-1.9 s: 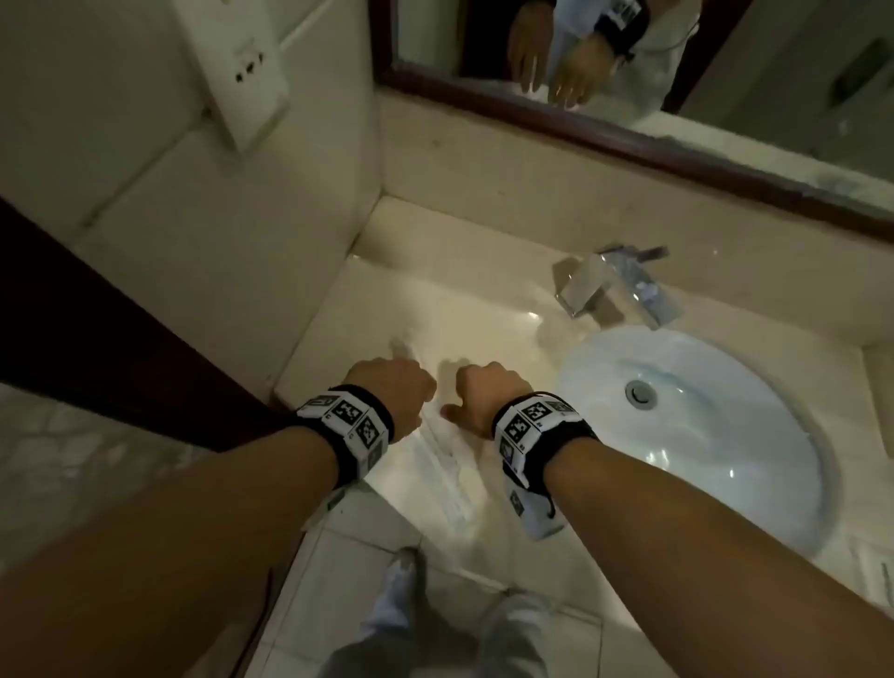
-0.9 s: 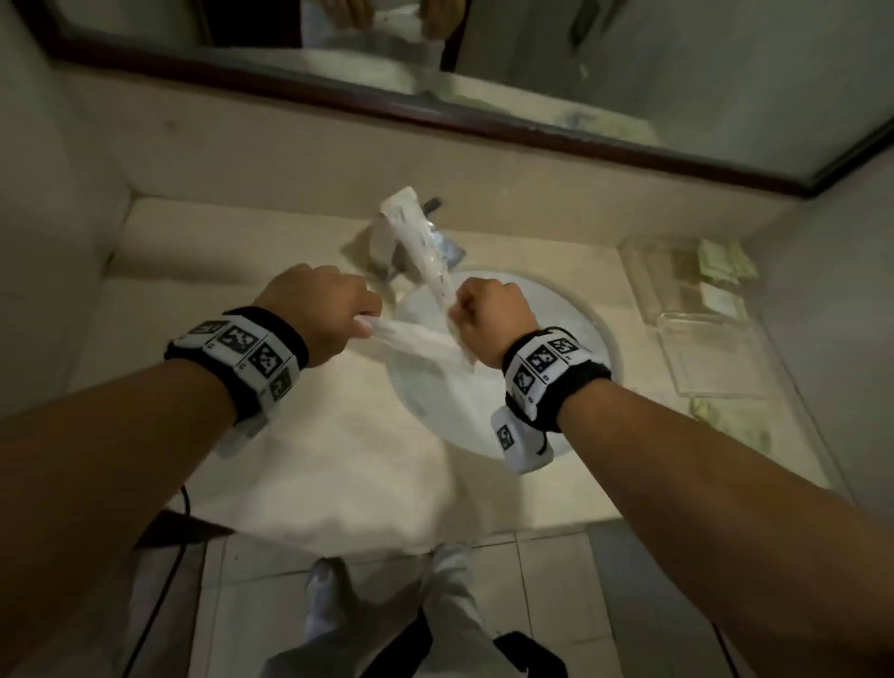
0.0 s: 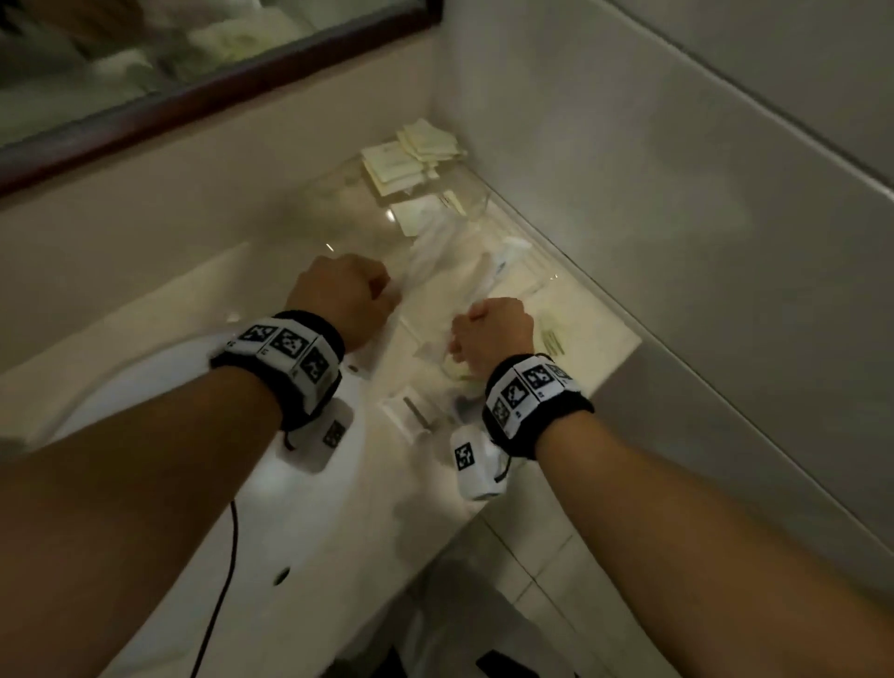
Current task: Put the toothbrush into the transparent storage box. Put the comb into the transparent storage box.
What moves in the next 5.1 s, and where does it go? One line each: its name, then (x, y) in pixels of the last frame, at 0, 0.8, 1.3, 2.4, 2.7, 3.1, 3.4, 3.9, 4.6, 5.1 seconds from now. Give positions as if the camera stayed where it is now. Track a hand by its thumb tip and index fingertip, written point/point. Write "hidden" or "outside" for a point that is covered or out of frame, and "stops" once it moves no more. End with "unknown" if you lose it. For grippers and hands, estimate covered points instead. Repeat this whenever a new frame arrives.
toothbrush in white wrapper: (419, 259) (482, 288) stops
toothbrush in white printed wrapper: (485, 287) (505, 294) (495, 304) stops
long cream comb packet: (548, 340) (548, 340) hidden (546, 303) (477, 227) (457, 237) (451, 237) (453, 244) stops
long cream comb packet: (543, 358) (543, 358) hidden (530, 354) (514, 308) (477, 257) (467, 259) stops
wide cream amenity packet: hidden hidden (479, 358) (479, 358) (479, 358) (479, 358) (479, 358) (479, 358) (479, 358) (510, 349)
left hand: (401, 287)/(379, 311) (472, 300)/(467, 298) (476, 299)/(472, 283) (532, 309)/(523, 308) (460, 237)/(455, 238) (438, 252)/(435, 253) (433, 262)/(432, 251) (449, 278)/(443, 252) (519, 339)/(509, 337) (508, 390)/(487, 368)
right hand: (462, 322)/(455, 343) (480, 311)/(495, 314) (503, 300)/(500, 310) (519, 368)/(530, 369) (509, 320)/(518, 328) (444, 283)/(461, 290) (453, 279)/(469, 285) (480, 263)/(491, 266) (507, 348)/(513, 319) (510, 347)/(516, 334)

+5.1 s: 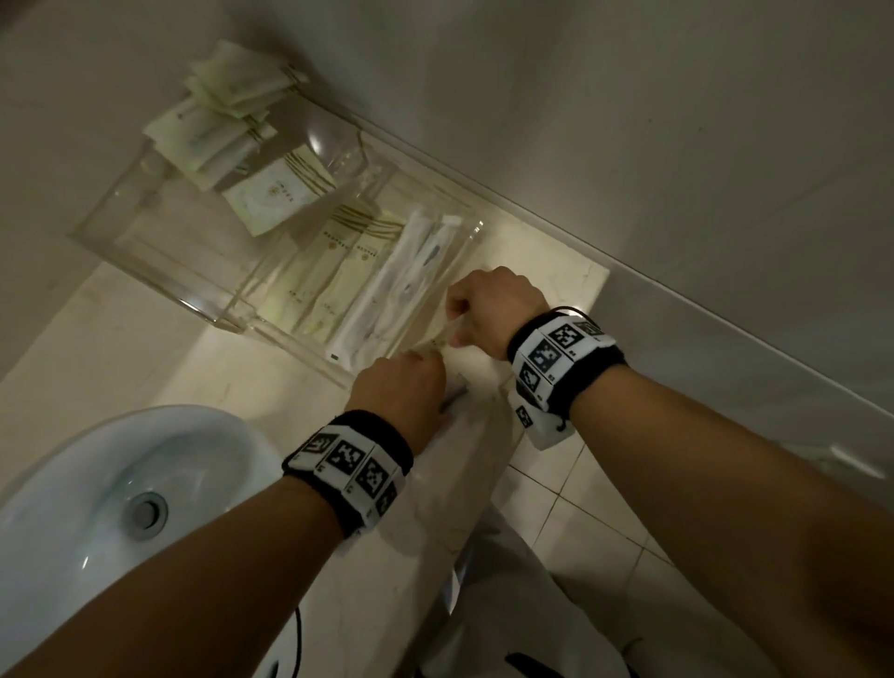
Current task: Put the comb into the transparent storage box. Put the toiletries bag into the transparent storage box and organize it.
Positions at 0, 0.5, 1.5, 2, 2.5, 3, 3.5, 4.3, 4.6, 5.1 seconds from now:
wide cream amenity packet: (450, 340) (435, 291) (319, 326) (319, 303) (319, 281) stops
dark razor in translucent wrapper: (450, 394) (424, 342) (311, 223) (360, 286) (324, 313) stops
small white packet with grey stripe: (358, 470) (358, 470) (358, 470) (358, 470) (358, 470) (342, 438) (337, 452) (350, 241) (361, 233) hidden
left hand: (458, 401)/(427, 375) (440, 362)/(401, 365) (321, 211)/(311, 196) (363, 291)/(347, 247) (341, 278)/(314, 261) (259, 333)/(249, 339) (213, 360)/(216, 364) (159, 272)/(161, 281) (181, 209)/(187, 219) (187, 112)/(179, 103)
right hand: (448, 341)/(451, 320) (464, 290)/(472, 282) (356, 255)/(365, 267) (426, 241)/(425, 257) (371, 324)/(384, 340) (322, 452)/(347, 425) (307, 462)/(327, 427) (338, 205)/(358, 227) (354, 199)/(373, 216) (239, 70)/(248, 71)

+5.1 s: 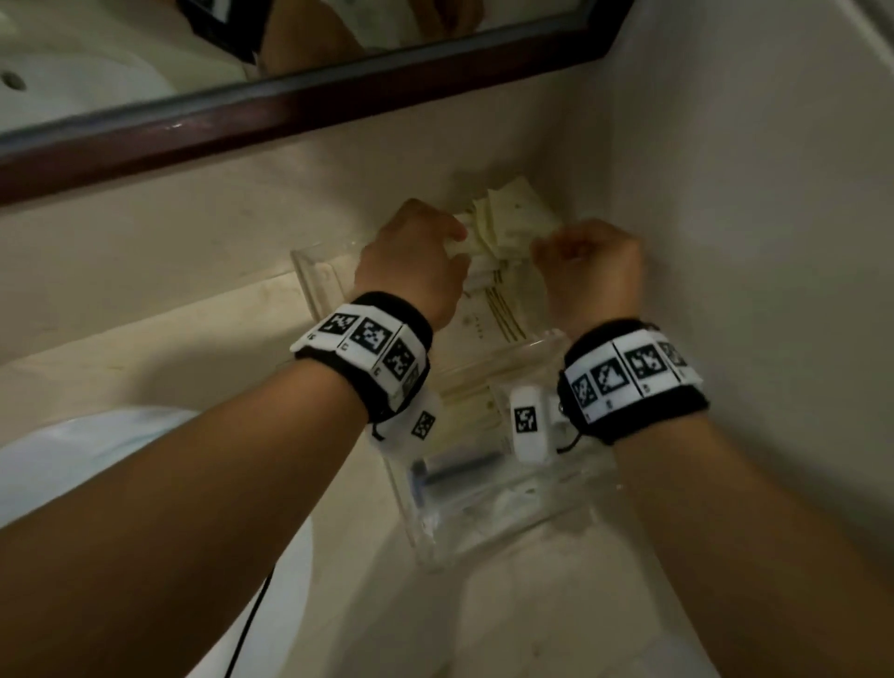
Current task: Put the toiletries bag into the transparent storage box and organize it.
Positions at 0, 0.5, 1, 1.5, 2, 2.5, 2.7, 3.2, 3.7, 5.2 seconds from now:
cream striped sachet: (468, 240) (465, 245) (450, 252) (508, 427) (494, 476) (470, 465) stops
cream striped sachet: (520, 212) (511, 218) (539, 230) (543, 411) (534, 484) (534, 461) (534, 461) (534, 461) (534, 461) hidden
cream striped sachet: (482, 322) (482, 322) (482, 322) (482, 322) (482, 322) (482, 322) (482, 322) (463, 327) (466, 350) (531, 480)
cream striped sachet: (457, 274) (457, 274) (457, 274) (457, 274) (457, 274) (457, 274) (457, 274) (451, 268) (445, 280) (489, 480)
left hand: (467, 244)/(463, 227) (457, 240)/(461, 246) (420, 253)/(421, 264) (489, 420)/(486, 426) (503, 484)/(485, 469) (509, 393)/(481, 385) (481, 302)/(463, 288) (460, 271)/(451, 261) (419, 287)/(429, 294) (533, 470)/(466, 475)
right hand: (533, 240)/(539, 243) (509, 225)/(515, 222) (548, 236)/(542, 237) (552, 420)/(555, 427) (512, 476)/(537, 453) (505, 394)/(537, 382) (493, 325)/(515, 320) (465, 309)/(473, 303) (476, 335)/(486, 343) (522, 433)/(544, 433)

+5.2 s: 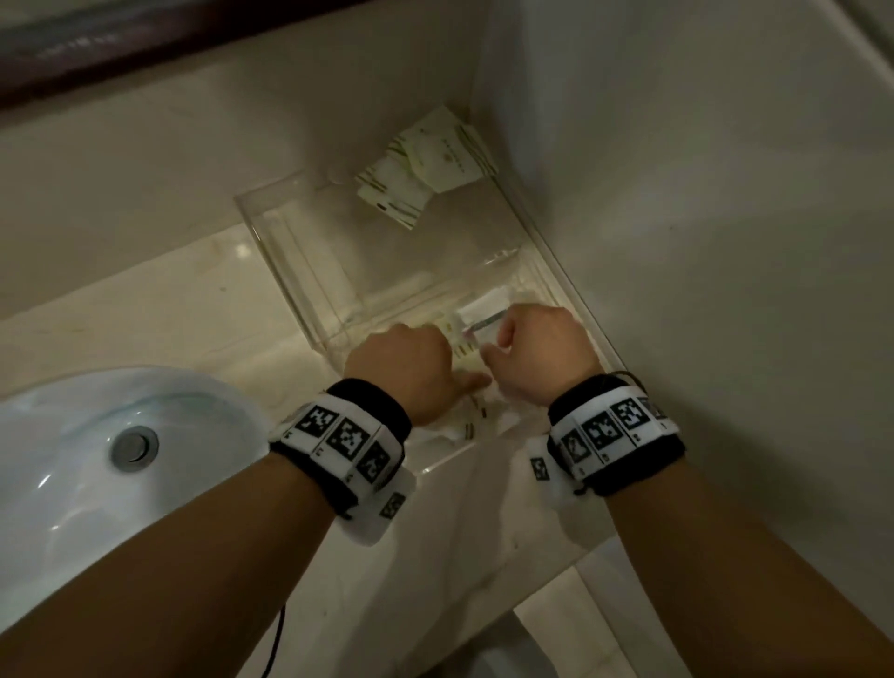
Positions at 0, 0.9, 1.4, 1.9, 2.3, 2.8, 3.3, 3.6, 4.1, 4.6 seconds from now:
cream striped sachet: (496, 391) (516, 385) stops
cream striped sachet: (454, 391) (445, 422) stops
cream striped sachet: (394, 193) (412, 198) (387, 216) (359, 263) (430, 344) (445, 367) (418, 350) stops
cream striped sachet: (447, 150) (437, 141) (423, 182) (457, 231) (474, 332) (470, 340) (469, 323) stops
cream striped sachet: hidden hidden hidden (371, 200) (371, 200) (371, 200) (371, 200) (379, 195) (380, 203) (434, 260)
cream striped sachet: hidden hidden hidden (418, 204) (418, 204) (418, 204) (418, 204) (409, 193) (401, 193) (506, 271)
left hand: (492, 373)/(431, 388) (406, 182)/(404, 183) (365, 220)/(374, 224) (331, 268)/(328, 276) (408, 347)/(408, 353) (457, 369)/(436, 347) (413, 234)/(400, 227) (383, 205)/(386, 181) (365, 211)/(386, 204) (400, 269)/(417, 278)
right hand: (479, 344)/(502, 344) (433, 160)/(447, 161) (431, 175)/(446, 185) (463, 222)/(478, 236) (476, 302)/(490, 313) (461, 332)/(471, 312) (442, 235)/(452, 229) (410, 219)/(414, 188) (424, 206)/(419, 204) (512, 293)/(511, 298)

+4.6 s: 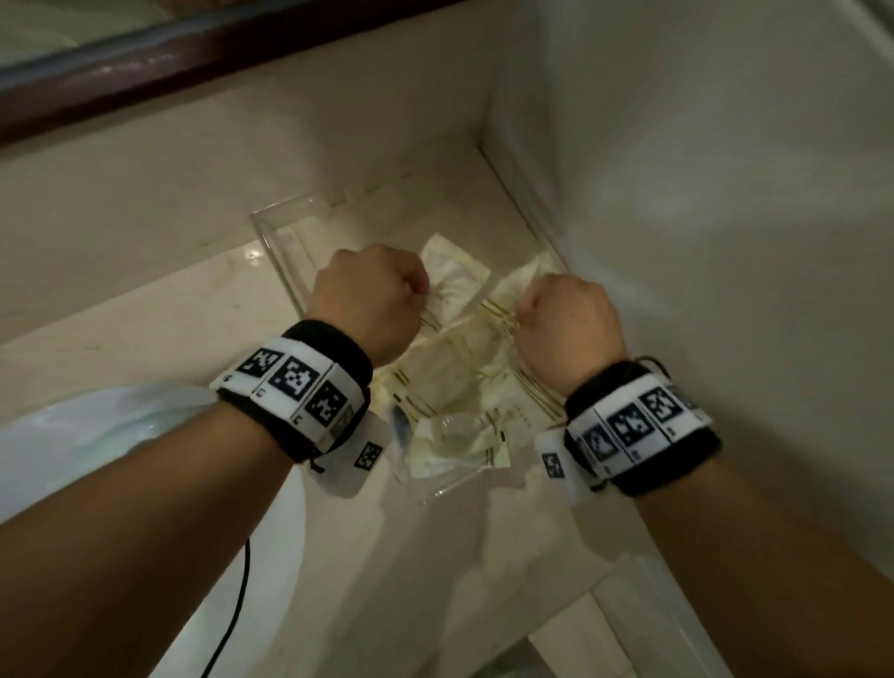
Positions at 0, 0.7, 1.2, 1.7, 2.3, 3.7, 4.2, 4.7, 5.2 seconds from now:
cream striped sachet: (447, 280) (465, 382) (469, 379) (470, 391) stops
cream striped sachet: (520, 289) (496, 399) (499, 397) (526, 408) stops
left hand: (412, 289)/(430, 299) (437, 359)/(456, 347) (433, 358)/(455, 351) (428, 320)/(442, 312) (482, 390)/(467, 349) (514, 405)/(451, 331) (509, 420)/(442, 341) (514, 420)/(443, 340) (510, 423)/(455, 333)
right hand: (526, 313)/(525, 318) (501, 382)/(520, 371) (496, 377)/(518, 370) (499, 334)/(523, 330) (484, 376)/(502, 311) (470, 373)/(479, 311) (484, 382)/(497, 314) (482, 381)/(496, 315) (465, 389)/(465, 325)

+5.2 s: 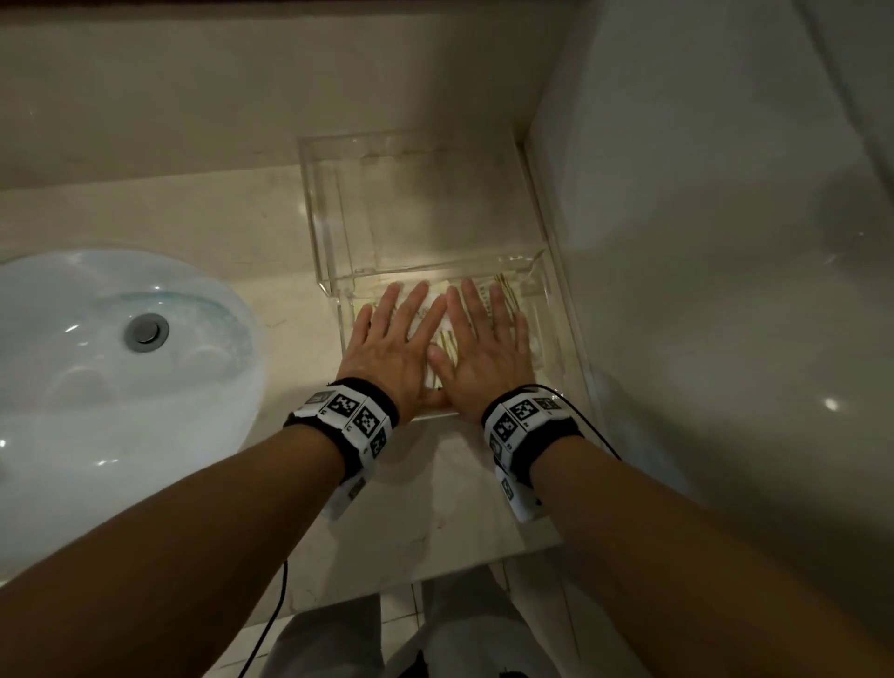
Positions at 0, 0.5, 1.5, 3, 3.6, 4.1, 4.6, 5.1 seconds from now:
transparent storage box drawer: (444, 345) (444, 345) (444, 345) (445, 345) (441, 317) (434, 280) (422, 242) (413, 208)
left hand: (465, 386)/(441, 293) (456, 375)/(438, 296) (480, 384)/(449, 294) (352, 372)/(363, 361) (342, 344)/(349, 325) (357, 318)/(356, 290) (360, 293)/(333, 295) (362, 272)/(304, 268)
right hand: (434, 344)/(454, 290) (434, 341)/(454, 289) (451, 332)/(476, 283) (554, 365)/(542, 373) (548, 330)/(540, 346) (536, 287)/(536, 325) (486, 254)/(517, 268) (493, 236)/(524, 252)

